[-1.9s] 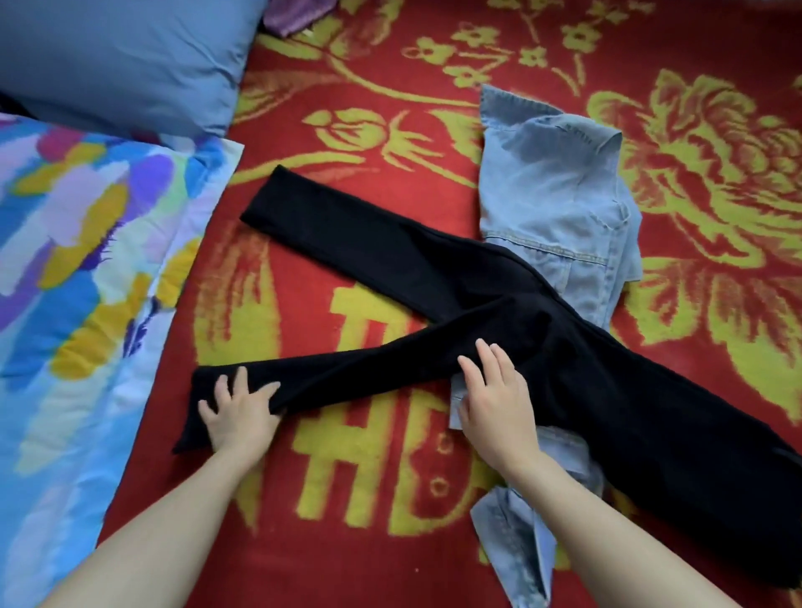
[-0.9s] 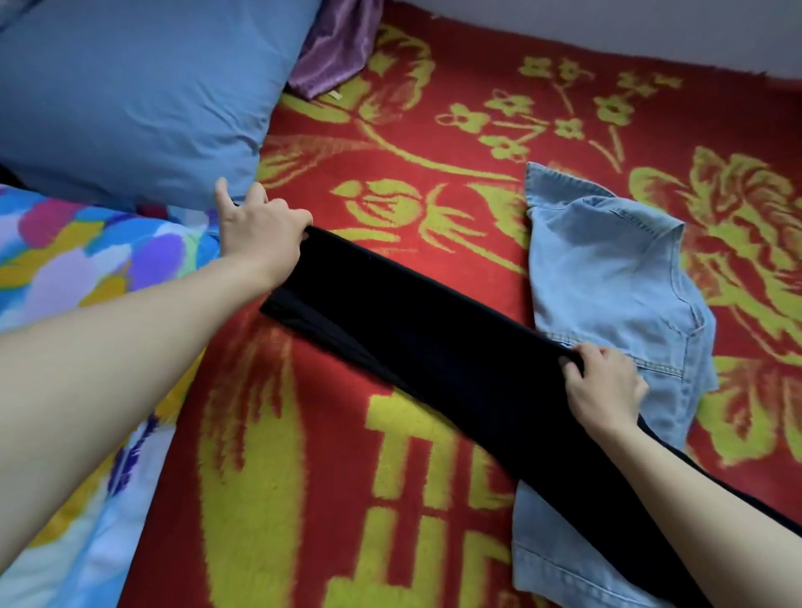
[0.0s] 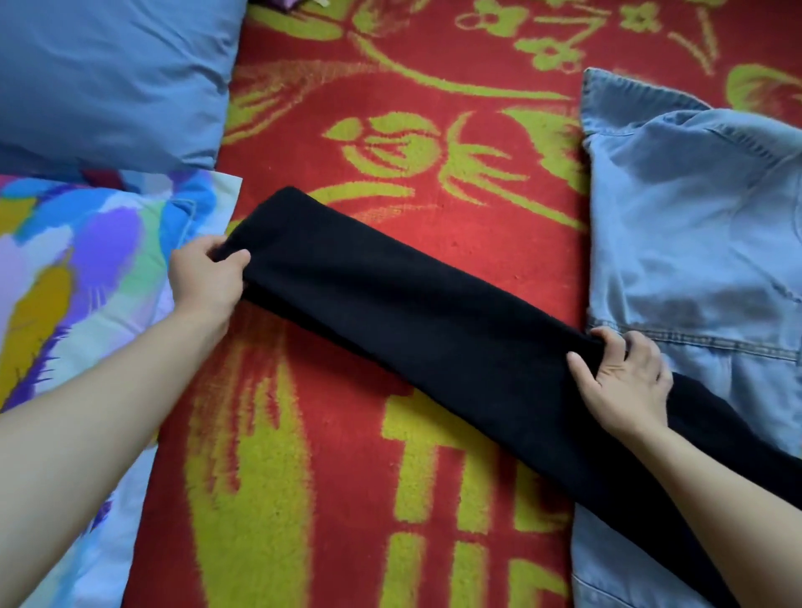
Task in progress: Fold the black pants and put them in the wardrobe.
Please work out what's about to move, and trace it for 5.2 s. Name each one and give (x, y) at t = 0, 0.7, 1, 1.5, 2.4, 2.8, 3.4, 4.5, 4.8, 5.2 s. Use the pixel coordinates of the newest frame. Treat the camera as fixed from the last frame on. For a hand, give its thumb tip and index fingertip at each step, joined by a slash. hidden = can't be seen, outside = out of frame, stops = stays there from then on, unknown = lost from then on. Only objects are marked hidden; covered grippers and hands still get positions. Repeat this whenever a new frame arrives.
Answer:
black pants: (539, 395) (620, 430) (610, 429) (718, 498) (790, 567) outside (535, 426) (409, 383) (421, 344) (420, 342)
left hand: (247, 254)/(247, 251) (439, 459)/(443, 391) (601, 595)/(625, 511) outside outside/(786, 584) (504, 511)/(486, 407) (336, 515)/(316, 432) (288, 485)/(225, 405) (354, 477)/(418, 399) (382, 424)/(405, 359)
right hand: (570, 355)/(595, 331) (729, 471)/(769, 424) outside outside outside unknown

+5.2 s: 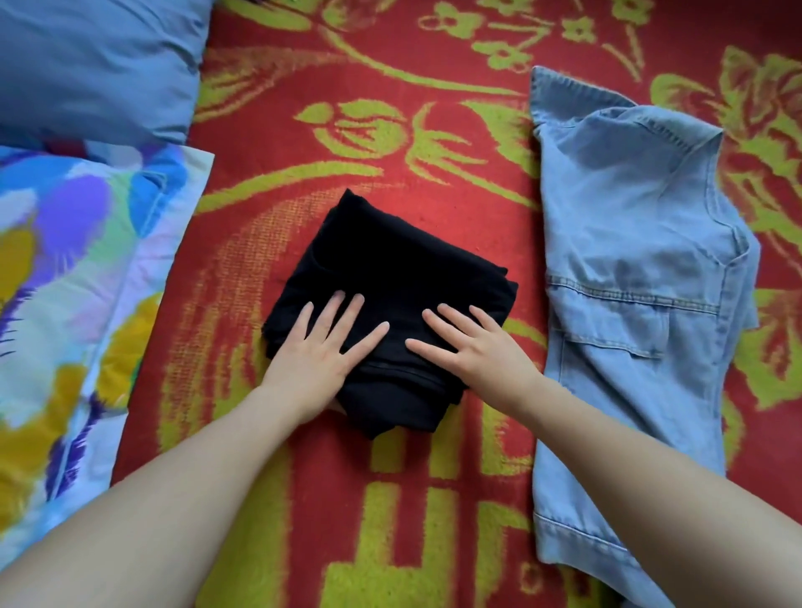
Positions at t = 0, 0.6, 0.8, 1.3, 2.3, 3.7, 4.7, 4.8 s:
black pants: (391, 307) (399, 415) (459, 493) hidden hidden hidden hidden hidden
left hand: (356, 388)/(378, 316) (380, 510)/(358, 405) (470, 594)/(388, 453) unknown
right hand: (464, 368)/(411, 340) (464, 476)/(445, 462) (542, 498)/(495, 450) unknown

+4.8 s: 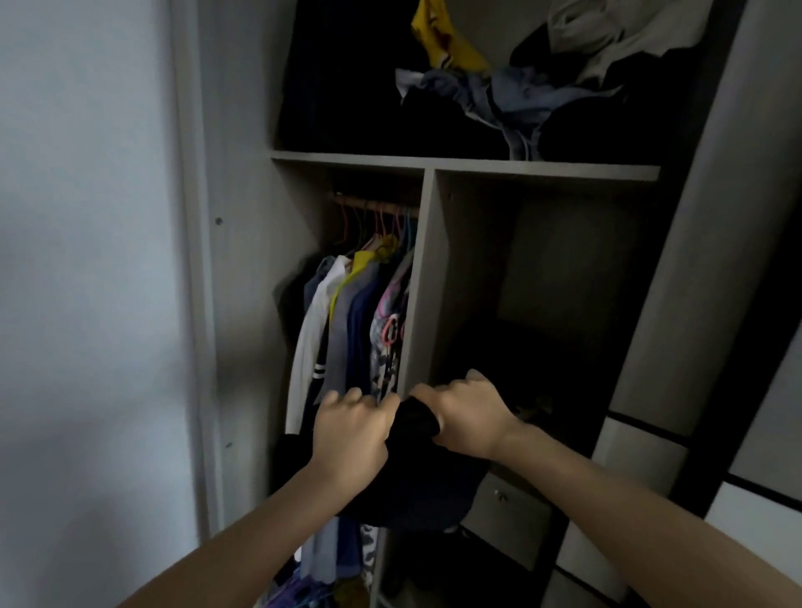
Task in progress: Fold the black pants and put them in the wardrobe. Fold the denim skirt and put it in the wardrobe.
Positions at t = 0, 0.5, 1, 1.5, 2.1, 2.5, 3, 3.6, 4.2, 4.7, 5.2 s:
black pants: (407, 476) (454, 292) (487, 315) (510, 330) (504, 333) (462, 333) (462, 333) hidden hidden hidden hidden
left hand: (357, 464)/(380, 431) (448, 353)/(465, 284) unknown
right hand: (426, 415)/(410, 389) (501, 279)/(480, 259) unknown

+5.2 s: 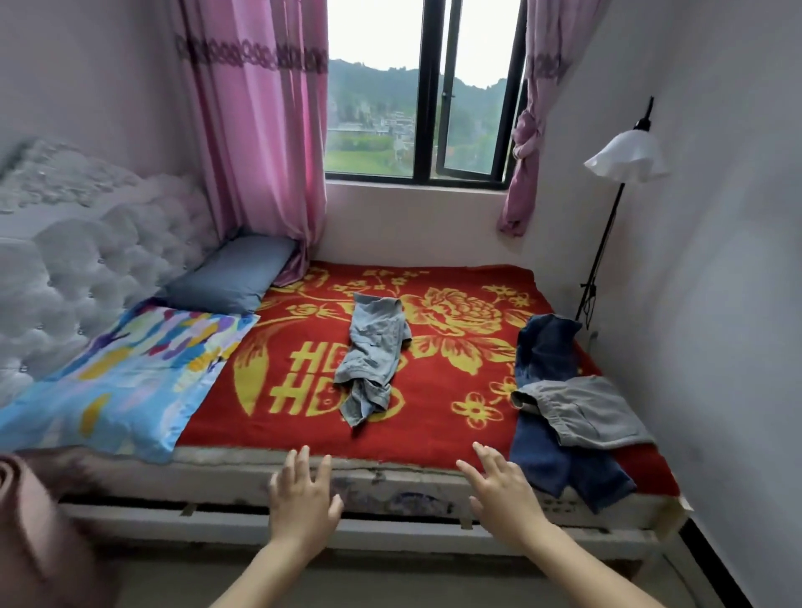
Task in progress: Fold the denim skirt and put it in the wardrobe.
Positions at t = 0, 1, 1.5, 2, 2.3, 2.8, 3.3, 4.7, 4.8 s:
light blue denim vest: (373, 351) (373, 351) (373, 351) (373, 351) (373, 351) (368, 341) (356, 291) (390, 357) (385, 360)
left hand: (341, 486)/(326, 445) (293, 383)/(284, 368) (312, 369)/(303, 360) (327, 381)/(327, 365) (340, 388)/(349, 364) (337, 364)/(350, 360) (321, 247)/(328, 245) (358, 302)/(353, 309) (350, 307)/(346, 313)
right hand: (470, 490)/(455, 449) (396, 378)/(395, 360) (394, 365)/(390, 357) (380, 380)/(377, 370) (379, 391)/(373, 378) (387, 366)/(380, 367) (380, 247)/(375, 247) (439, 318)/(439, 318) (423, 322)/(424, 323)

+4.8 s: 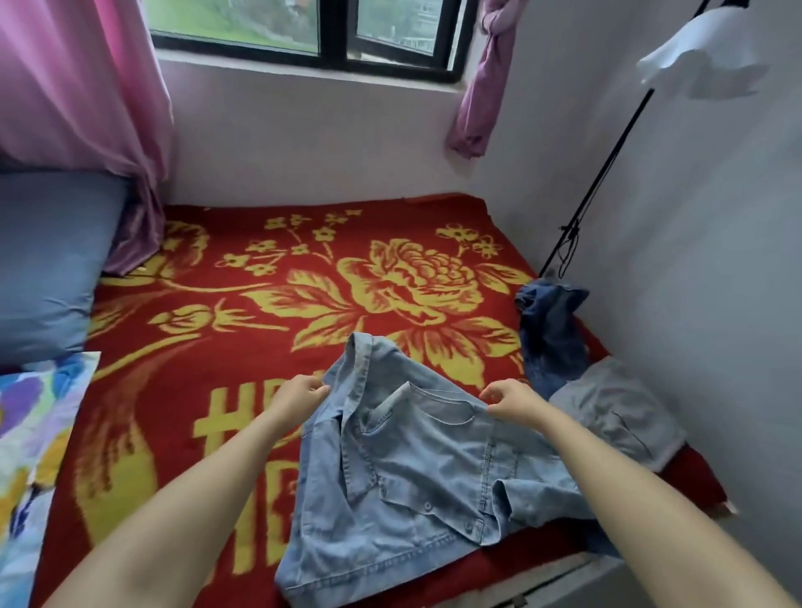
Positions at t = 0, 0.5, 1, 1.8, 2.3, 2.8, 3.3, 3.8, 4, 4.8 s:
light blue denim vest: (414, 470) (391, 462) (382, 456) (387, 452) (395, 454) (390, 457) (568, 426) (659, 418) (636, 403) (519, 380)
left hand: (326, 387)/(321, 403) (268, 394)/(275, 399) (247, 443)/(252, 444) (283, 429)/(292, 434) (239, 509)/(244, 508) (305, 427)/(311, 437) (509, 409)/(476, 343) (629, 368)/(607, 376) (603, 328)/(577, 339) (439, 307)/(420, 297)
right hand: (486, 408)/(478, 399) (395, 411)/(391, 417) (349, 420)/(352, 415) (393, 405)/(395, 411) (345, 446)/(354, 451) (450, 366)/(445, 367) (652, 262)/(644, 258) outside outside (695, 238)/(666, 221)

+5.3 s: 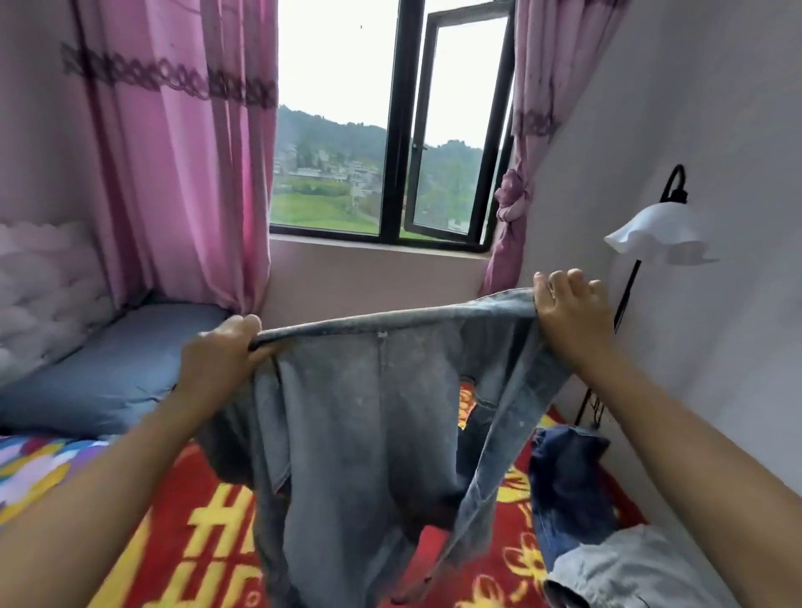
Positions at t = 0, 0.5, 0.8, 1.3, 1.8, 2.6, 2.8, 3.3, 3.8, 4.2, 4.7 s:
light blue denim vest: (382, 445) (209, 499) (214, 573) (217, 606) (261, 495) (242, 566) (238, 572) (254, 546) (224, 575) (228, 561) (261, 564)
left hand: (293, 336)/(255, 345) outside outside (31, 446)/(15, 445) (177, 451)/(150, 404) outside outside outside outside outside outside
right hand: (566, 299)/(555, 277) (526, 279)/(522, 267) (489, 351)/(485, 332) (386, 426)/(380, 412) (344, 416)/(360, 392) (342, 604)/(371, 566) (354, 597)/(362, 597) (408, 470)/(407, 476) outside outside/(378, 591) outside

